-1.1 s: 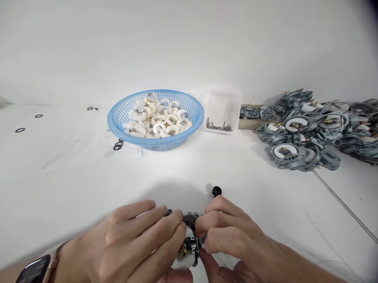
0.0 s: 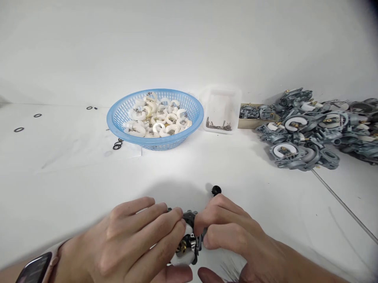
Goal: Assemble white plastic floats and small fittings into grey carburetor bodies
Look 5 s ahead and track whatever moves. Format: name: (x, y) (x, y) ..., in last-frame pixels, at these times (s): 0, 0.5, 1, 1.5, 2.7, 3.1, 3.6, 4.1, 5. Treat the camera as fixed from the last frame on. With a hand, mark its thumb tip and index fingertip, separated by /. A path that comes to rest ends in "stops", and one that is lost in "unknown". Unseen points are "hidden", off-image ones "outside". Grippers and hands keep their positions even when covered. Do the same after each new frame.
left hand: (192, 263)/(183, 230) (193, 264)/(183, 229) (193, 260)/(182, 228) (191, 265)/(184, 227) (190, 268)/(182, 232) (194, 266)/(185, 231) (191, 266)/(184, 231) (194, 262)/(185, 228) (182, 266)/(184, 236)
right hand: (198, 269)/(201, 250) (206, 241)/(200, 250) (206, 241)/(198, 252) (207, 243)/(197, 251) (206, 238)/(200, 256) (209, 240)/(200, 253) (211, 244)/(203, 253) (209, 244)/(199, 256) (195, 253)/(200, 263)

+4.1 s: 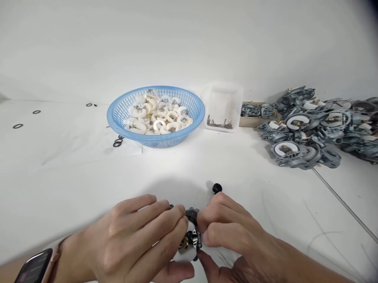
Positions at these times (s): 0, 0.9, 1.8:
left hand: (195, 259)/(185, 225) (183, 262)/(184, 233) (196, 256)/(186, 224)
right hand: (210, 241)/(200, 253) (196, 250)/(201, 260) (211, 236)/(199, 250)

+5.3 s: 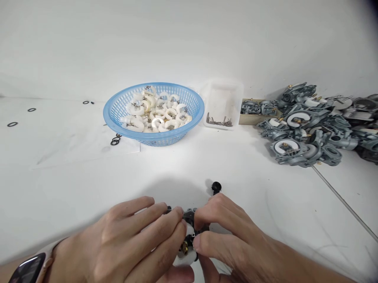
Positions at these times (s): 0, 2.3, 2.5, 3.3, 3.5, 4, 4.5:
right hand: (203, 243)/(197, 258) (210, 236)/(193, 250) (209, 238)/(192, 248) (207, 239)/(192, 252) (209, 238)/(194, 251) (209, 240)/(192, 251) (210, 238)/(193, 246)

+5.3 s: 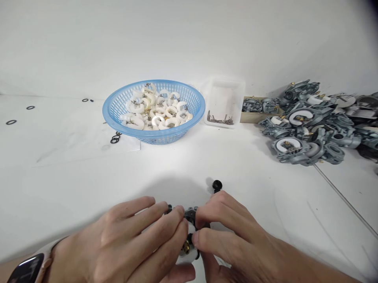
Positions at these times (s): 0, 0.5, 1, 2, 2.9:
grey carburetor body with white float: (188, 238) (186, 233) (186, 231) (188, 237) (187, 232)

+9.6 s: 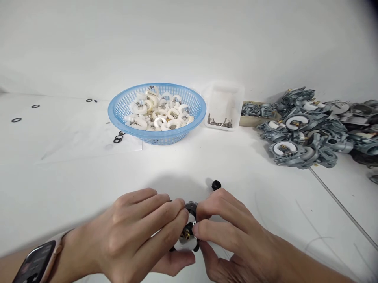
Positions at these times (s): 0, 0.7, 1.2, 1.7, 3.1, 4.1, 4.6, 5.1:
grey carburetor body with white float: (187, 230) (184, 228) (189, 228) (182, 221) (182, 214) stops
left hand: (193, 250)/(185, 228) (194, 250)/(185, 221) (198, 258)/(180, 220) (195, 246)/(179, 205) (188, 228)/(182, 202) (187, 226)/(181, 204) stops
right hand: (209, 231)/(194, 237) (210, 230)/(194, 236) (206, 222)/(190, 225) unknown

